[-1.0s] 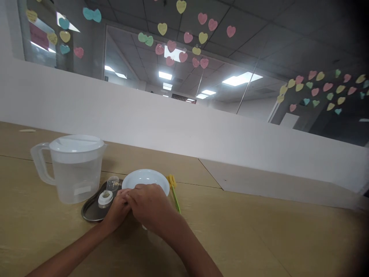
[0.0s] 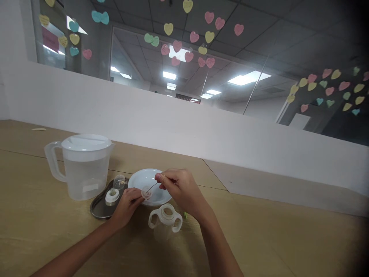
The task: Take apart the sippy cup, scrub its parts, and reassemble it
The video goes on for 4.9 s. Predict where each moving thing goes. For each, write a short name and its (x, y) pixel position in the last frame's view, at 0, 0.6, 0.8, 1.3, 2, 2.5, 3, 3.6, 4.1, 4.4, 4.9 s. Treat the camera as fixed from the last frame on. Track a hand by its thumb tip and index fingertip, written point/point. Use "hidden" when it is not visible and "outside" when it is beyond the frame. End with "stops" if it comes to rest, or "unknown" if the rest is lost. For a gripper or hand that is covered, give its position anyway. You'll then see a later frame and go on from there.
clear straw with round disc: (146, 195) (144, 191) (145, 184) (151, 180) (165, 171) (174, 194) (167, 192) (159, 208) (166, 212) (166, 209) (168, 217)
thin wire straw brush: (153, 186) (158, 177) (166, 173) (173, 176) hidden hidden hidden (151, 194) stops
white screw lid with spout: (112, 197) (112, 197) (112, 197) (112, 197) (112, 197) (112, 197) (112, 197) (112, 197) (112, 197) (113, 191) (163, 184)
left hand: (145, 195)/(147, 201) (145, 192)/(147, 195) (145, 186)/(145, 191) unknown
right hand: (158, 174)/(166, 193) (175, 164)/(170, 174) (179, 160)/(174, 171) (179, 161)/(179, 175) (170, 176)/(169, 180) (170, 163)/(166, 173) (167, 196)/(164, 193) (166, 211)/(163, 206) (167, 228)/(165, 209) (166, 223)/(163, 204) (152, 195)/(156, 164)

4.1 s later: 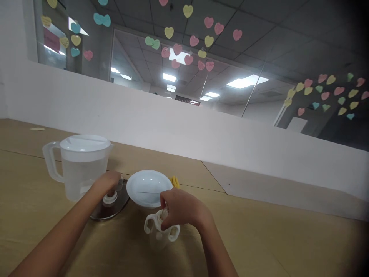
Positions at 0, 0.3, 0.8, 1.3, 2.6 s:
white screw lid with spout: (110, 198) (111, 192) (161, 185) (171, 183) (171, 179)
left hand: (109, 195)/(113, 191) (110, 188)/(115, 186) (158, 180)/(164, 183) (159, 171)/(156, 166) (163, 183)/(161, 177)
right hand: (165, 230)/(163, 210) (164, 225)/(161, 206) (150, 197)/(154, 165) (154, 194)/(158, 154) (156, 180)/(163, 153)

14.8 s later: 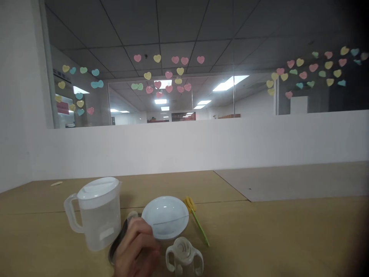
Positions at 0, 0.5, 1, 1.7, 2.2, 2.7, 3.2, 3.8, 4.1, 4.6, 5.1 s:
clear sippy cup with white handles: (184, 261) (184, 261) (184, 264) (172, 263) (170, 260) (164, 258) (166, 256) (167, 259) stops
white screw lid with spout: hidden hidden hidden (177, 248) (172, 242) (167, 240) (169, 239) (170, 246) stops
left hand: (157, 249)/(156, 249) (172, 266)/(169, 239) (170, 259)/(169, 240) (177, 269)/(171, 239) (170, 265)/(162, 232) (168, 259)/(157, 236) (168, 257)/(158, 233) (169, 264)/(162, 231) (171, 259)/(163, 228) (172, 258)/(164, 231) (148, 239)/(147, 221)

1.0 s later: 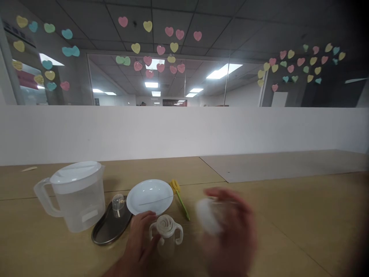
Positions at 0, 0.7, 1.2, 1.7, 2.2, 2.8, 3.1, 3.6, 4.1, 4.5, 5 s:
clear sippy cup with white handles: (166, 238) (156, 238) (153, 235) (148, 234) (150, 232) (151, 235) stops
white screw lid with spout: hidden (161, 225) (156, 220) (151, 218) (153, 218) (154, 223) stops
clear dome cap: (119, 204) (119, 204) (119, 204) (119, 204) (119, 204) (119, 204) (119, 204) (119, 204) (119, 204) (123, 204) (129, 203)
left hand: (153, 234)/(153, 219) (160, 241)/(156, 217) (154, 238)/(147, 211) (153, 234)/(142, 215) (152, 232)/(144, 212) (153, 238)/(147, 211) (155, 234)/(148, 208) (156, 233)/(149, 211) (133, 218)/(132, 203) (120, 209)/(122, 197) (127, 212)/(126, 208)

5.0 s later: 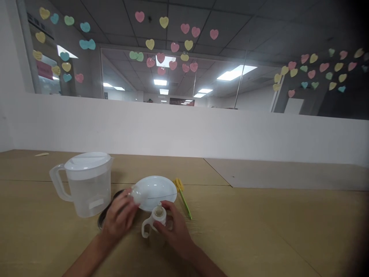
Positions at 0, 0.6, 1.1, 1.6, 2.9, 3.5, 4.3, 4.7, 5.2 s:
clear dome cap: (136, 195) (159, 208) (156, 207) (159, 207) (159, 208) (158, 207) (159, 208) (161, 210) (162, 209)
left hand: (133, 203)/(134, 199) (148, 220)/(153, 212) (149, 223)/(148, 202) (152, 222)/(154, 206) (153, 221)/(155, 208) (153, 217)/(155, 208) (154, 222)/(154, 205) (159, 237)/(157, 208) (159, 237)/(160, 208)
right hand: (156, 222)/(160, 204) (152, 229)/(160, 200) (159, 222)/(162, 206) (160, 222)/(163, 210) (160, 223)/(162, 211) (160, 222)/(162, 210) (158, 224)/(162, 208) (159, 222)/(162, 205) (160, 220)/(163, 205)

